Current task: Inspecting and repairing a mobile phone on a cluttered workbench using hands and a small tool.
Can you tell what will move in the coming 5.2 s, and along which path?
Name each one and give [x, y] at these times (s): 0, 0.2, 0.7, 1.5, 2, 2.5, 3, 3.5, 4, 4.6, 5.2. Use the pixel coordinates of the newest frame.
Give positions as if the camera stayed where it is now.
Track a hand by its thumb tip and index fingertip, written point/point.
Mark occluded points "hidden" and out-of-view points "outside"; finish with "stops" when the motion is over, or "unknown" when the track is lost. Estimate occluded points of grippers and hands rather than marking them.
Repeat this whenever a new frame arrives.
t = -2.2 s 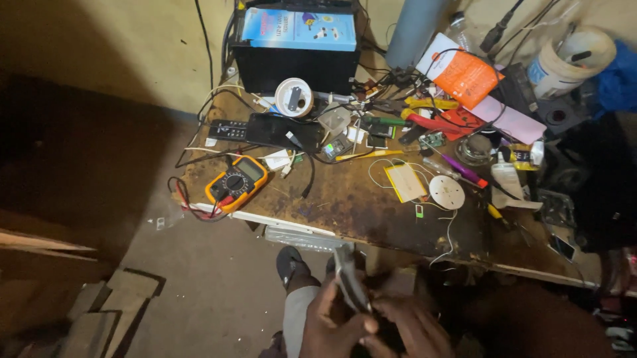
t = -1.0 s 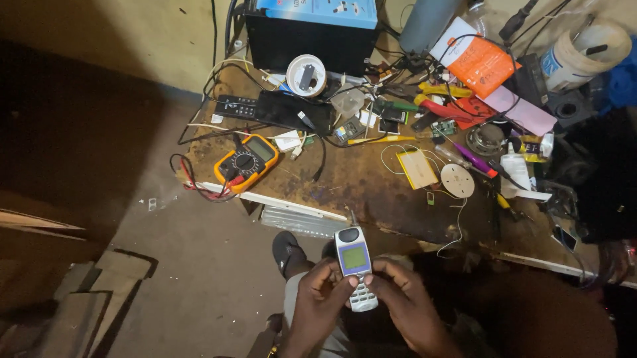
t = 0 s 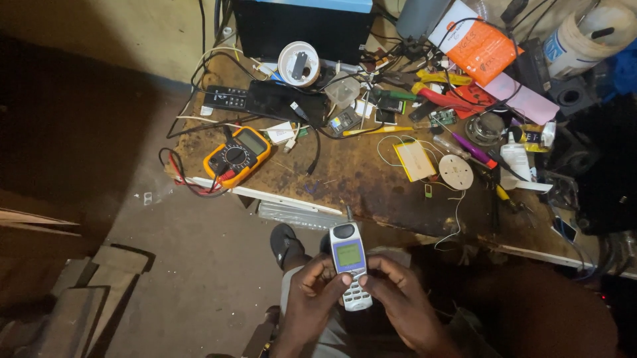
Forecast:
silver mobile phone with antenna: [350, 266] [351, 266] [352, 267] [352, 267] [352, 267] [349, 264] [337, 256] [322, 260] [334, 255] stops
left hand: [349, 276]/[353, 266] [350, 276]/[354, 267] [351, 276]/[354, 266] [350, 274]/[355, 266] [350, 275]/[353, 267] [348, 269]/[349, 271] [331, 269]/[344, 242] [297, 260]/[339, 237] [349, 274]/[336, 237] [353, 274]/[334, 253] [350, 271]/[327, 247]
right hand: [360, 277]/[350, 272] [359, 275]/[348, 272] [361, 276]/[350, 273] [359, 277]/[351, 274] [358, 276]/[351, 275] [358, 275]/[352, 266] [351, 279]/[349, 264] [337, 298]/[339, 270] [350, 284]/[342, 263] [343, 280]/[333, 267] [343, 274]/[332, 274]

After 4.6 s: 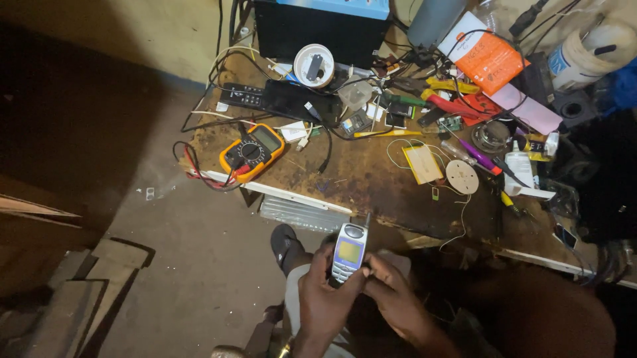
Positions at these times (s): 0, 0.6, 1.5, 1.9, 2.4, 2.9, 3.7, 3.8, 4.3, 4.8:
silver mobile phone with antenna: [347, 256] [345, 254] [344, 255] [347, 255] [348, 257] [349, 255] [364, 286] [365, 287] [342, 264] [323, 263]
left hand: [363, 271]/[344, 250] [360, 268]/[337, 244] [360, 266]/[343, 242] [361, 266]/[346, 243] [361, 271]/[340, 242] [351, 265]/[349, 235] [351, 268]/[385, 281] [351, 268]/[386, 279] [318, 255]/[358, 248] [294, 259]/[331, 235]
right hand: [353, 276]/[344, 263] [352, 271]/[342, 270] [349, 278]/[342, 269] [363, 270]/[356, 256] [369, 271]/[359, 253] [377, 266]/[365, 253] [399, 270]/[377, 242] [391, 264]/[376, 241] [379, 269]/[372, 266] [339, 296]/[346, 287]

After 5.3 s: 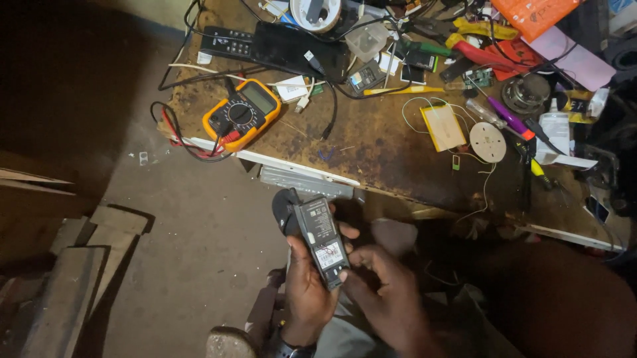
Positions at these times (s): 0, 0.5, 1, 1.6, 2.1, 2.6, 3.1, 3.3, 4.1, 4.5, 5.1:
small white SIM card: hidden hidden hidden [343, 268] [342, 265] [340, 263] [344, 264] [347, 268] [364, 271] stops
left hand: [289, 240]/[332, 210] [290, 243]/[342, 225] [292, 243]/[342, 227] [295, 242]/[341, 222] [290, 240]/[327, 208] [289, 241]/[337, 222] [294, 243]/[341, 225] [292, 243]/[339, 223] [289, 237]/[322, 200] stops
right hand: [348, 274]/[349, 263] [340, 276]/[345, 267] [345, 274]/[350, 267] [360, 273]/[355, 267] [367, 280]/[362, 268] [351, 279]/[346, 267] [348, 272]/[347, 266] [356, 275]/[353, 269] [375, 275]/[375, 274] [381, 281]/[377, 280] [378, 272]/[375, 276]

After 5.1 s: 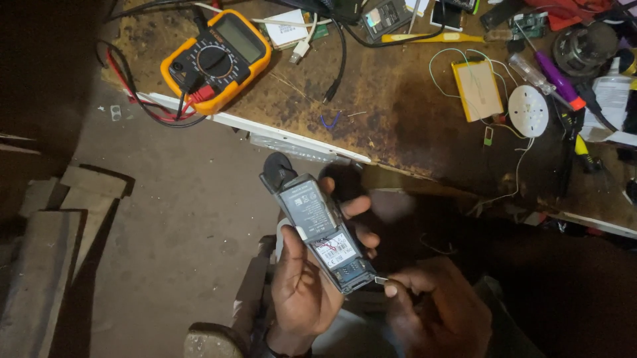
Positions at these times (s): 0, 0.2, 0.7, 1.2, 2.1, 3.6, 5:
small white SIM card: [380, 280] [380, 280] [380, 284] [381, 284] [387, 279] [394, 273] [394, 272]
left hand: [285, 229]/[327, 184] [284, 230]/[327, 183] [286, 232]/[331, 187] [287, 232]/[333, 187] [289, 233]/[331, 186] [296, 240]/[323, 185] [297, 239]/[327, 191]
right hand: [392, 280]/[388, 284] [390, 279]/[389, 286] [391, 286]/[387, 290] [394, 283]/[392, 288] [396, 278]/[396, 284] [403, 273]/[401, 280] [405, 277]/[403, 279]

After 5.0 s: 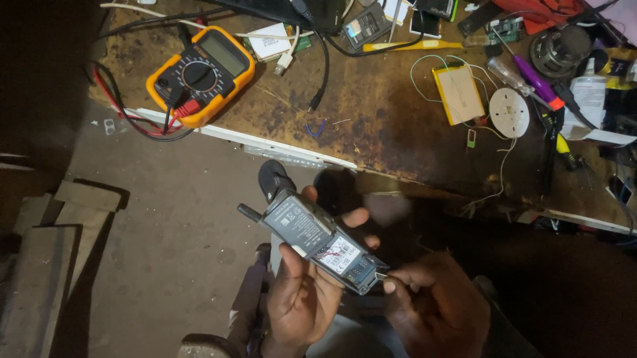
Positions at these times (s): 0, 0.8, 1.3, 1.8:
small white SIM card: [381, 276] [380, 265] [371, 257] [365, 257]
right hand: [391, 281]/[390, 283] [390, 275]/[389, 271] [381, 268]/[380, 264] [372, 268]/[374, 265]

